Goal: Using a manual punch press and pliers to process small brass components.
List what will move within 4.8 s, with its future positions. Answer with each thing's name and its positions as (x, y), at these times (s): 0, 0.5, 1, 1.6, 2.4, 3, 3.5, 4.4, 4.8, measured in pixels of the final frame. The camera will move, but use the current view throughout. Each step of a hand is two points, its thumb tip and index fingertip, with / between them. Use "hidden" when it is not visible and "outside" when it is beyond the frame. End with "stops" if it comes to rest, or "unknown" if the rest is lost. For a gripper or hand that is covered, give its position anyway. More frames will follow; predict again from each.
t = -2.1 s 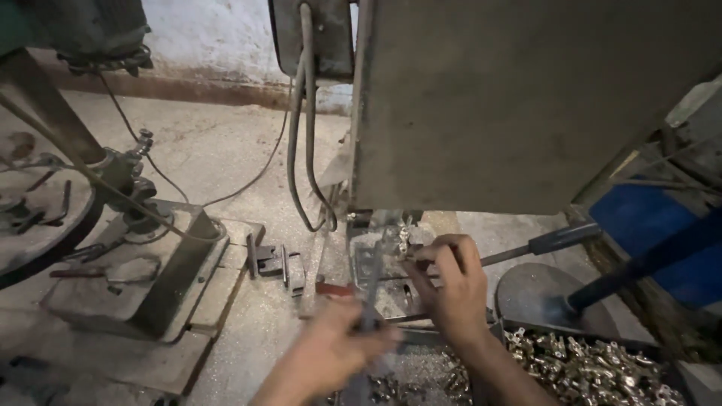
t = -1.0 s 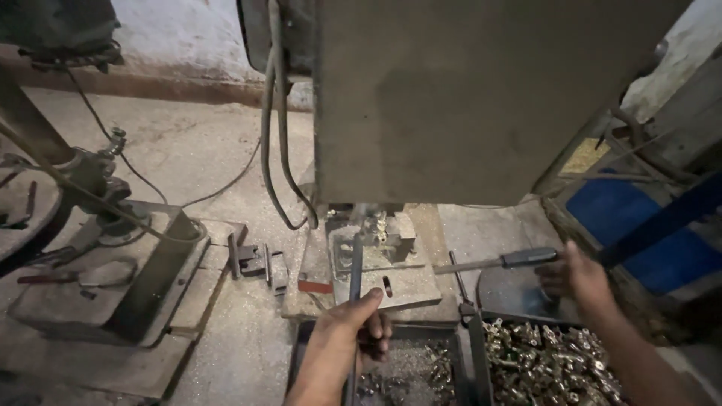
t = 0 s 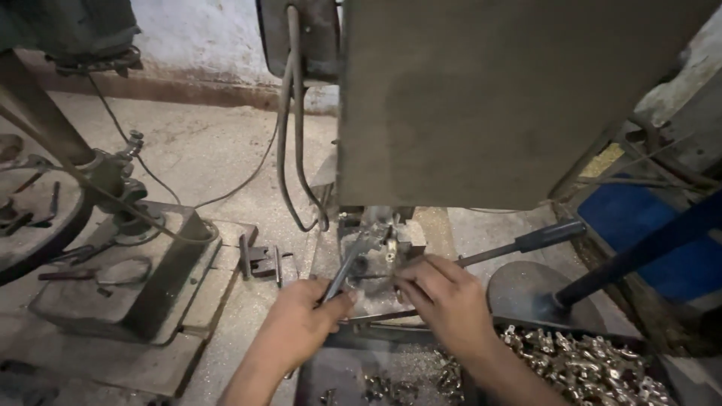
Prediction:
steel clamp lever rod: (337, 281) (363, 293) (364, 291) (363, 290) (333, 282) (365, 295) (364, 293) (366, 290) (336, 279)
press lever with dark grip: (520, 245) (510, 247) (512, 274) (520, 251) (520, 251) (520, 251) (517, 266) (523, 247) (523, 247)
small brass component: (391, 248) (390, 233) (390, 233) (390, 233) hidden hidden hidden hidden hidden
small brass component: hidden hidden hidden hidden (503, 300) (392, 238) stops
left hand: (347, 300)/(339, 312) (389, 309)/(382, 342) (382, 300)/(372, 337) (380, 305)/(375, 340) (343, 300)/(338, 318) (387, 321)/(382, 342) (379, 303)/(378, 339) (380, 310)/(378, 341) (348, 303)/(346, 320)
right hand: (400, 289)/(402, 277) (491, 230)/(510, 214) (548, 258)/(535, 258) (522, 305)/(518, 308) (501, 289)/(492, 284) (405, 256)/(407, 248) (554, 241)/(547, 239) (507, 339)/(500, 325) (506, 365)/(503, 345)

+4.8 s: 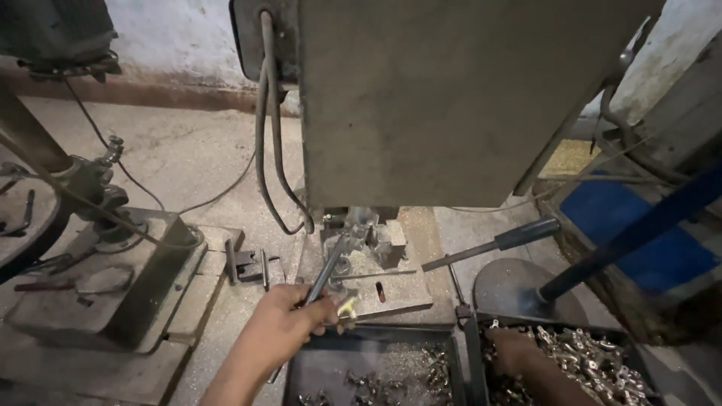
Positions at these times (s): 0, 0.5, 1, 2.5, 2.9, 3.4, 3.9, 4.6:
steel clamp lever rod: (322, 280) (325, 283) (351, 295) (322, 280) (320, 282) (336, 287) (349, 290) (352, 290)
press lever with dark grip: (500, 241) (500, 241) (500, 241) (500, 241) (500, 241) (500, 241) (499, 255) (504, 262)
small brass component: hidden (459, 287) (370, 246) (370, 246) hidden hidden hidden hidden
small brass component: hidden hidden hidden hidden (452, 299) (373, 233) stops
left hand: (334, 303)/(333, 319) (337, 304)/(332, 324) (376, 314)/(371, 340) (335, 306)/(336, 314) (327, 307)/(323, 311) (354, 323)/(350, 332) (366, 302)/(362, 337) (370, 304)/(366, 341)
right hand: (494, 360)/(490, 340) (468, 293)/(464, 282) (397, 250)/(398, 244) (497, 369)/(489, 353) (450, 314)/(455, 309) (374, 266)/(392, 258) (540, 234)/(535, 237) (564, 243)/(547, 249)

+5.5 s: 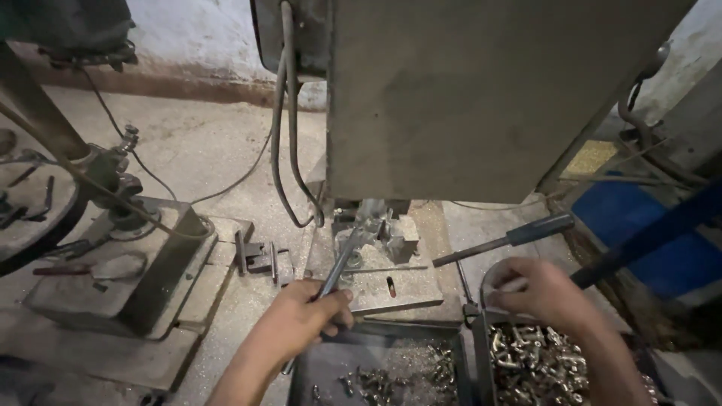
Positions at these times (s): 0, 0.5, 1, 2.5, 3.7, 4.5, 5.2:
steel clamp lever rod: (335, 274) (341, 281) (349, 285) (359, 287) (335, 280) (359, 288) (360, 285)
press lever with dark grip: (511, 238) (511, 238) (511, 238) (511, 238) (511, 238) (508, 262) (512, 260)
small brass component: (494, 289) (385, 237) (387, 237) (389, 231) hidden hidden hidden
left hand: (346, 298)/(343, 320) (354, 303)/(351, 325) (370, 311)/(368, 332) (374, 304)/(377, 331) (344, 300)/(343, 312) (374, 298)/(368, 333) (376, 298)/(373, 335)
right hand: (488, 299)/(491, 294) (389, 265)/(392, 259) (390, 259)/(402, 251) (516, 296)/(513, 298) (401, 259)/(404, 256) (536, 243)/(537, 244) (566, 261)/(554, 269)

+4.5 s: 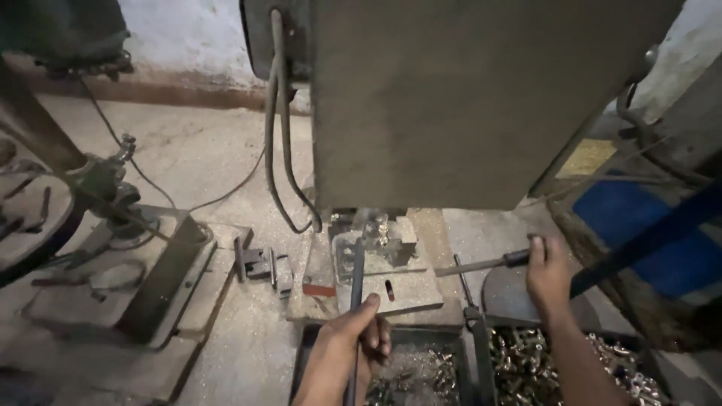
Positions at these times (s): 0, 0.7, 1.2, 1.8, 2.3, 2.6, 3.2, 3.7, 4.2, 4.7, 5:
steel clamp lever rod: (357, 290) (358, 287) (330, 281) (326, 281) (332, 284) (359, 295) (359, 291) (359, 290) (329, 285) (332, 286) (359, 299)
press lever with dark grip: (509, 261) (513, 259) (513, 244) (513, 244) (513, 244) (513, 244) (507, 272) (514, 251) stops
small brass component: hidden hidden hidden hidden hidden hidden hidden hidden hidden (390, 263) (383, 239)
left hand: (372, 299)/(366, 336) (374, 300)/(371, 337) (337, 304)/(338, 311) (338, 300)/(336, 312) (342, 304)/(340, 322) (386, 318)/(382, 344) (372, 299)/(369, 337) (376, 308)/(375, 340) (337, 309)/(331, 323) (340, 308)/(334, 325) (387, 336)/(381, 354)
right hand: (537, 241)/(538, 242) (568, 259)/(556, 267) (518, 336)/(523, 333) (501, 326)/(503, 322) (381, 261)/(386, 248) (444, 237)/(451, 228) (540, 254)/(527, 252) (550, 274)/(541, 280) (511, 371)/(511, 359) (390, 283)/(402, 275) (392, 252)/(403, 248)

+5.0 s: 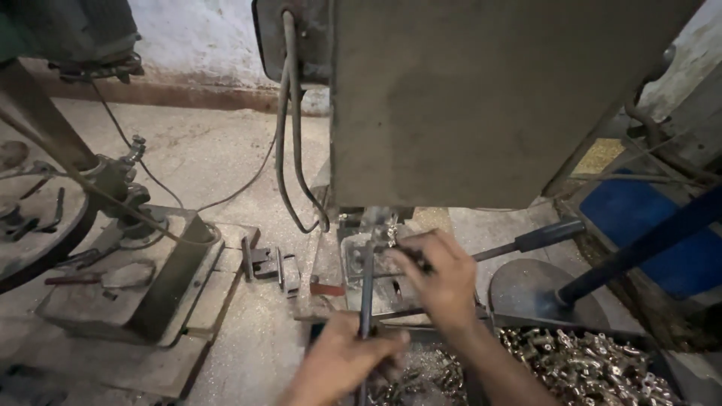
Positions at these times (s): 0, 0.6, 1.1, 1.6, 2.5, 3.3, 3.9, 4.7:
steel clamp lever rod: (367, 295) (368, 288) (369, 287) (342, 282) (347, 285) (368, 287) (363, 289) (335, 281)
press lever with dark grip: (520, 244) (521, 265) (521, 267) (518, 241) (518, 241) (515, 270) (523, 245) (523, 245)
left hand: (394, 331)/(389, 350) (381, 302)/(375, 339) (384, 301)/(377, 337) (355, 309)/(347, 332) (364, 318)/(365, 336) (383, 300)/(377, 335) (382, 308)/(382, 341) (343, 302)/(344, 313)
right hand: (399, 249)/(411, 244) (554, 244)/(544, 245) (575, 250)/(562, 251) (502, 357)/(498, 345) (395, 265)/(402, 257) (556, 258)/(543, 256) (519, 322)/(520, 315) (506, 352)/(508, 349)

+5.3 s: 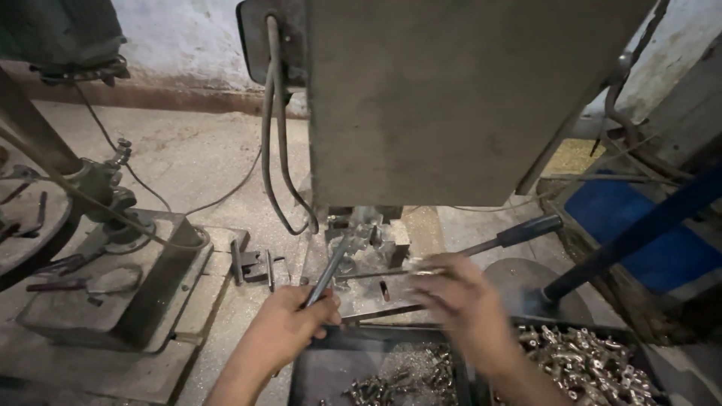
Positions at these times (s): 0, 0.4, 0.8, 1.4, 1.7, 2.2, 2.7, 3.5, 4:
steel clamp lever rod: (324, 281) (356, 294) (356, 288) (356, 293) (351, 291) (321, 283) (324, 281) (356, 291) (357, 289)
press lever with dark grip: (502, 239) (502, 239) (506, 257) (505, 269) (504, 241) (504, 241) (504, 241) (507, 251) (503, 271)
small brass component: (415, 274) (380, 236) (380, 234) (380, 234) (380, 234) (380, 234) hidden hidden hidden
small brass component: hidden hidden hidden hidden hidden hidden (450, 292) (381, 233) (381, 233)
left hand: (334, 304)/(336, 312) (383, 337)/(375, 354) (370, 300)/(363, 339) (370, 303)/(365, 340) (371, 308)/(368, 341) (332, 304)/(333, 317) (333, 301)/(335, 312) (372, 308)/(368, 342) (371, 303)/(367, 338)
right hand: (418, 300)/(418, 282) (397, 263)/(401, 257) (546, 237)/(541, 231) (543, 251)/(538, 248) (533, 272)/(527, 279) (512, 341)/(513, 343) (454, 310)/(459, 301) (546, 230)/(550, 220) (538, 261)/(529, 257)

